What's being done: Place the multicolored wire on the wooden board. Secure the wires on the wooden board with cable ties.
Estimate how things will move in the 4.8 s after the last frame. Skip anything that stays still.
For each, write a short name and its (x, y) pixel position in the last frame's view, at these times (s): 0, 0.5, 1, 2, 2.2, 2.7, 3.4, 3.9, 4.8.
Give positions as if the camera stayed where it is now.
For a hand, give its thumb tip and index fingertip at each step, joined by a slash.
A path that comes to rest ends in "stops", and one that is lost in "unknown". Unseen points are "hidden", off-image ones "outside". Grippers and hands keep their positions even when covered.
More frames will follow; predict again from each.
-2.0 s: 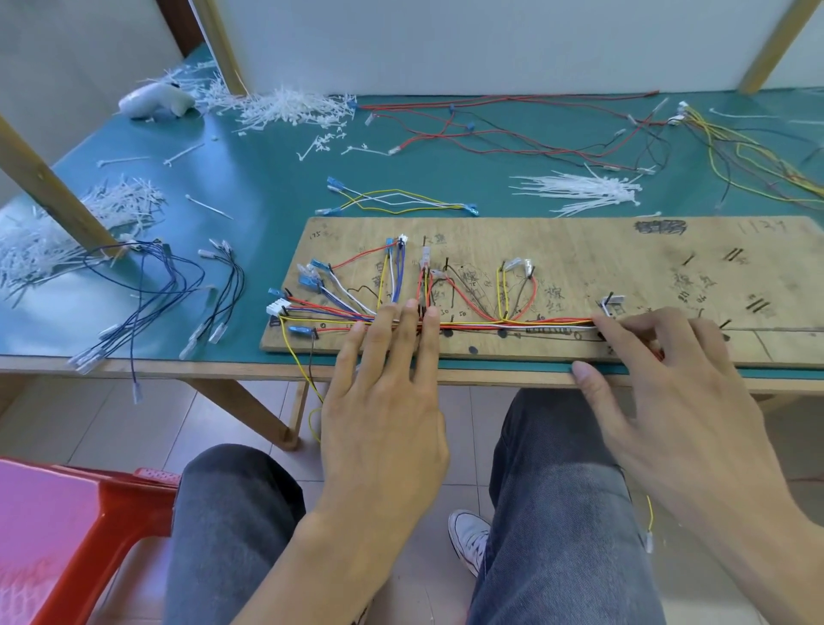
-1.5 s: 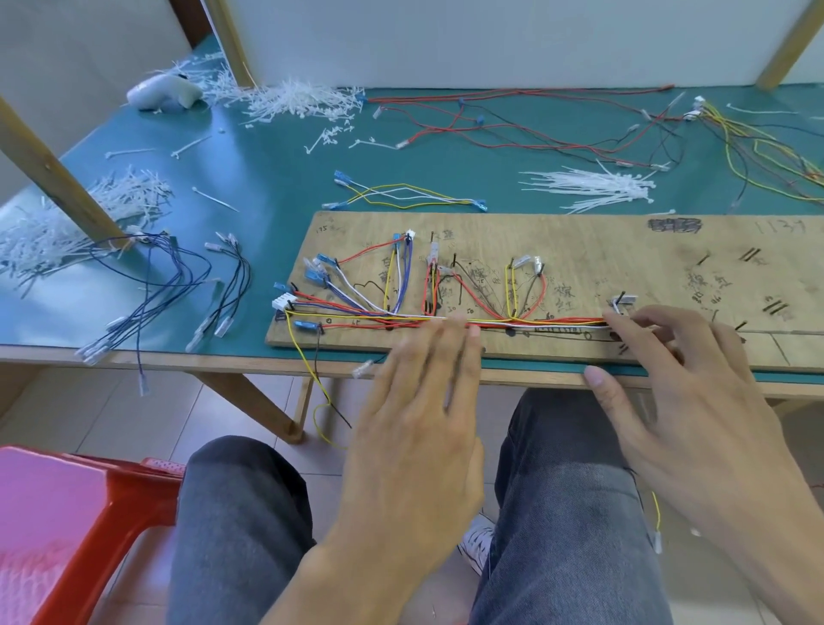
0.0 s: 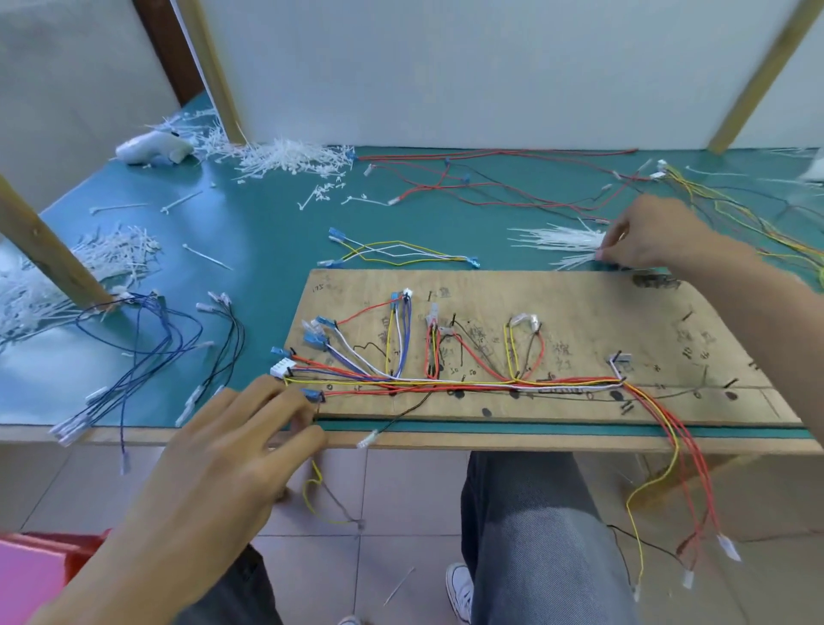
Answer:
white cable tie: hidden (619, 240) (603, 192) (500, 263) (469, 328) (431, 347) (418, 350) (420, 327) (407, 309)
yellow wire: (313, 474) (344, 441) (362, 421) (430, 404) (420, 411) (423, 410) (426, 410) (431, 402) (463, 406)
right hand: (597, 257)/(602, 257) (610, 247)/(608, 251) (616, 202)/(614, 201) (530, 260)/(517, 259) (500, 319)/(483, 314) (469, 335)/(443, 294) (434, 324)/(431, 317) (438, 280)/(438, 273) (405, 291)/(408, 271)

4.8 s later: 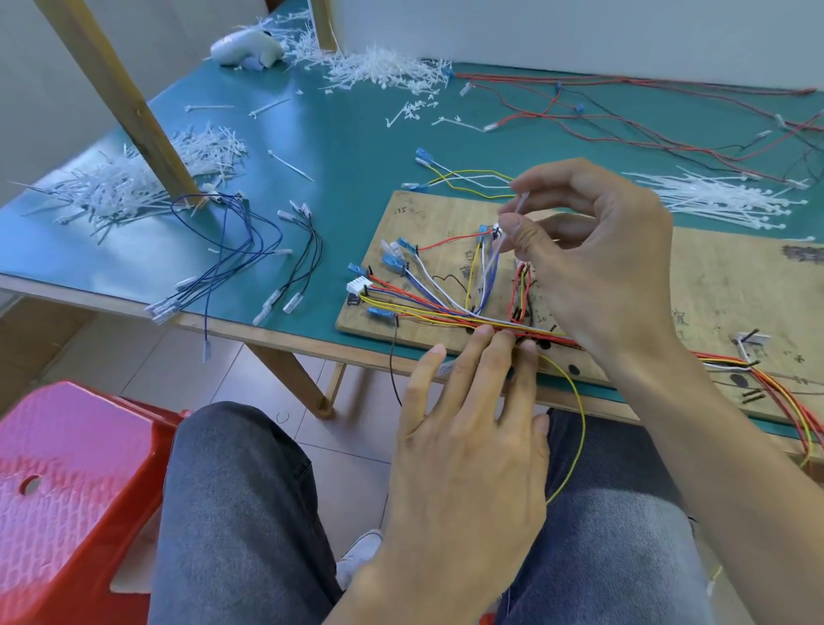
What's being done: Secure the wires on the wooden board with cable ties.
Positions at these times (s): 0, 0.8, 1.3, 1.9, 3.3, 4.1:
white cable tie: (503, 240) (485, 259) (487, 259) (474, 265) (474, 268) (470, 302)
yellow wire: (546, 358) (545, 361) (577, 407) (581, 416) (487, 352) (487, 352)
left hand: (533, 418)/(514, 349) (530, 420)/(510, 352) (522, 430)/(507, 365) (517, 430)/(506, 376) (439, 333)/(452, 328) (446, 318)/(445, 321)
right hand: (506, 218)/(514, 194) (477, 265)/(486, 215) (483, 266)/(497, 202) (470, 282)/(472, 226) (466, 293)/(473, 290) (471, 271)/(474, 290)

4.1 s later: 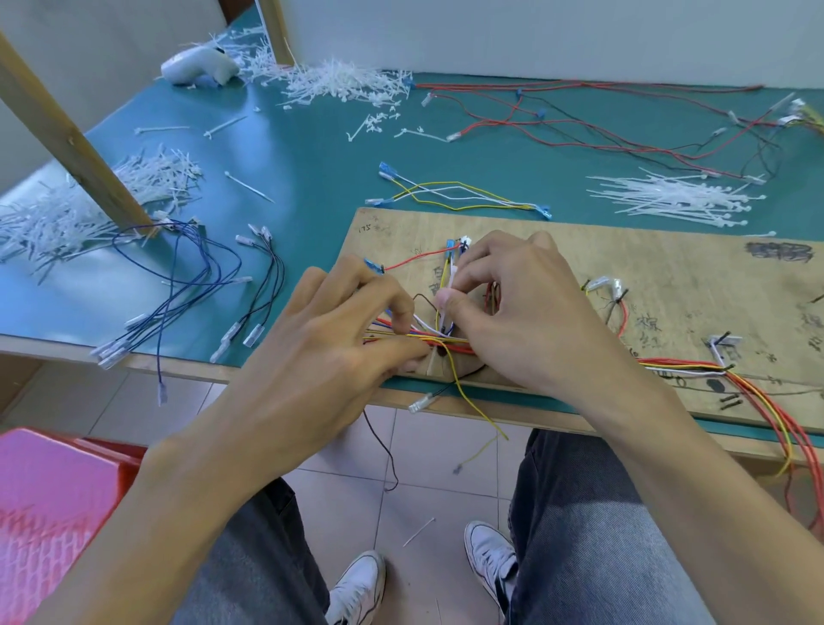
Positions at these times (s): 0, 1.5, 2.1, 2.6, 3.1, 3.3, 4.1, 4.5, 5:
white cable tie: (440, 322) (443, 319) (440, 320) (442, 323) (439, 320) (427, 303) (435, 325) (426, 314) (439, 311)
left hand: (415, 343)/(415, 345) (444, 298)/(389, 294) (438, 294)/(383, 301) (440, 298)/(390, 299) (433, 295)/(395, 295) (439, 298)/(440, 299) (437, 280)/(438, 293) (435, 258)/(435, 268) (426, 284)/(438, 290)
right hand: (439, 290)/(444, 309) (437, 306)/(439, 296) (436, 310)/(435, 309) (443, 309)/(438, 309) (434, 332)/(432, 322) (433, 325)/(435, 324) (432, 322)/(443, 327) (429, 338)/(437, 342) (436, 330)/(436, 334)

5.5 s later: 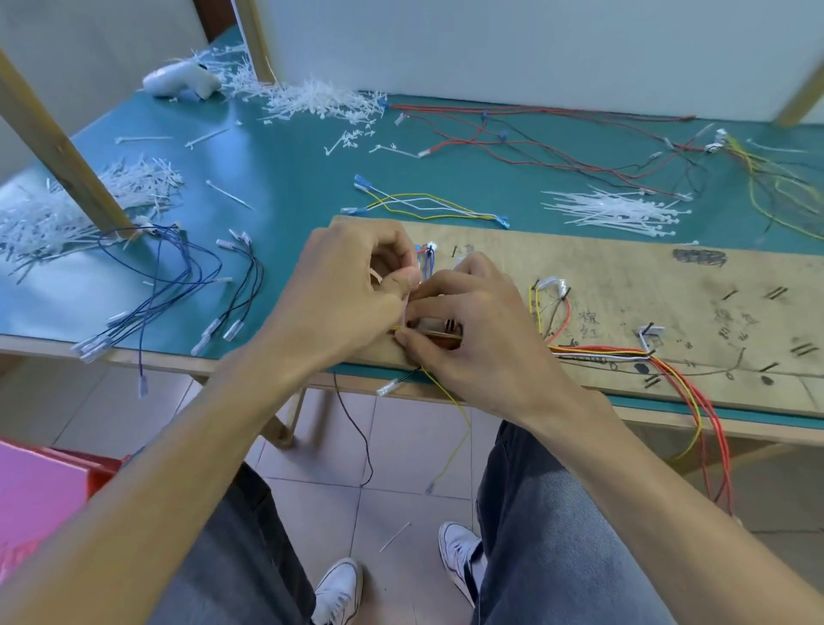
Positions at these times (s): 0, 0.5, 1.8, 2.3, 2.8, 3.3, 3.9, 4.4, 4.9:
white cable tie: (404, 299) hidden (411, 331) stops
white cable tie: hidden hidden (630, 172) (616, 179) (565, 163) (511, 226) (507, 242) (511, 253) (518, 297)
left hand: (405, 276)/(414, 280) (462, 289)/(490, 290) (430, 257)/(471, 260) (480, 234)/(502, 242) (532, 203)/(526, 210) (508, 236)/(503, 258) (461, 249)/(455, 261) (462, 262)/(460, 262) (443, 315)/(438, 313)
right hand: (402, 334)/(401, 324) (614, 218)/(594, 216) (634, 163)/(624, 158) (628, 178)/(622, 173) (580, 171)/(583, 152) (513, 241)/(521, 125) (569, 237)/(565, 233) (574, 241)/(571, 240) (568, 270)/(559, 263)

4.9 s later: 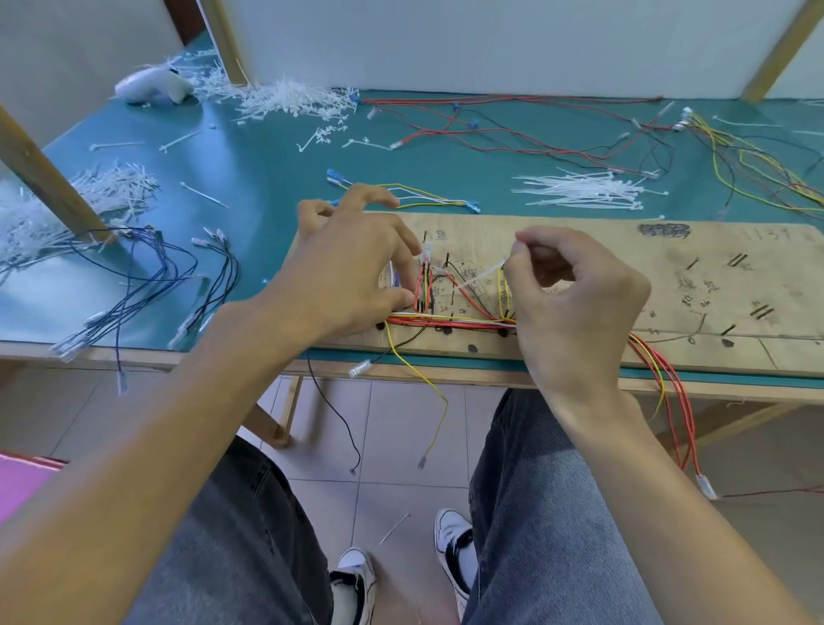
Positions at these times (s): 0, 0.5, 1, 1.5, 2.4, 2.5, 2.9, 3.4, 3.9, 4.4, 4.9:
white cable tie: (482, 274) (442, 291) (427, 282) (434, 275) (433, 277) (433, 275) (436, 270) (428, 267) (419, 267) (414, 266) (417, 258)
left hand: (413, 298)/(407, 296) (413, 298)/(406, 297) (419, 277)/(420, 280) (426, 286)/(419, 262) (435, 284)/(422, 250) (434, 284)/(427, 261) (435, 287)/(434, 281) (423, 287)/(424, 286) (422, 296)/(426, 295) (429, 294)/(430, 294) (429, 297)/(429, 296)
right hand: (526, 245)/(517, 239) (482, 266)/(478, 260) (445, 289)/(441, 283) (436, 290)/(443, 271) (436, 288)/(438, 279) (439, 287)/(436, 275) (450, 284)/(442, 261) (447, 265)/(439, 243) (439, 251)/(437, 224) (431, 252)/(425, 229) (416, 271)/(457, 284)

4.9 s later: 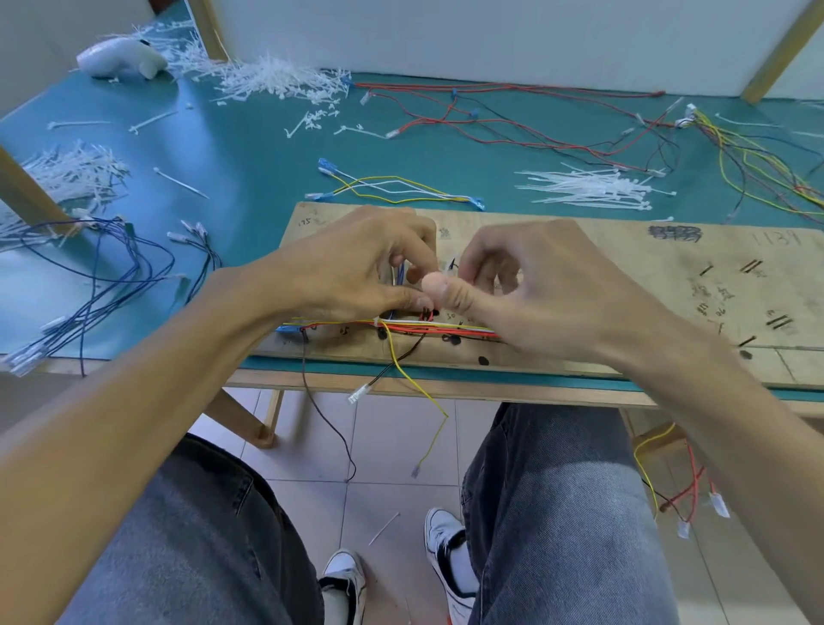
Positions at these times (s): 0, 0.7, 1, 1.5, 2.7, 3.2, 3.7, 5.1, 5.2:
white cable tie: (435, 268) (420, 265) (432, 273) (453, 283) stops
white cable tie: hidden hidden hidden hidden (539, 270) (486, 341) (495, 290) (457, 322) (459, 324)
left hand: (435, 304)/(438, 305) (430, 302)/(418, 299) (428, 302)/(433, 292) (432, 313)/(438, 312) (521, 297)/(508, 299) (498, 323)/(491, 351) (454, 319)/(454, 313) (439, 365)/(439, 356) (444, 362)/(446, 357)
right hand: (428, 280)/(468, 291) (420, 264)/(443, 306) (422, 258)/(455, 297) (659, 196)/(669, 201) (554, 241)/(572, 233) (506, 267)/(512, 251) (517, 236)/(508, 255) (451, 308)/(446, 299) (454, 309)/(451, 300)

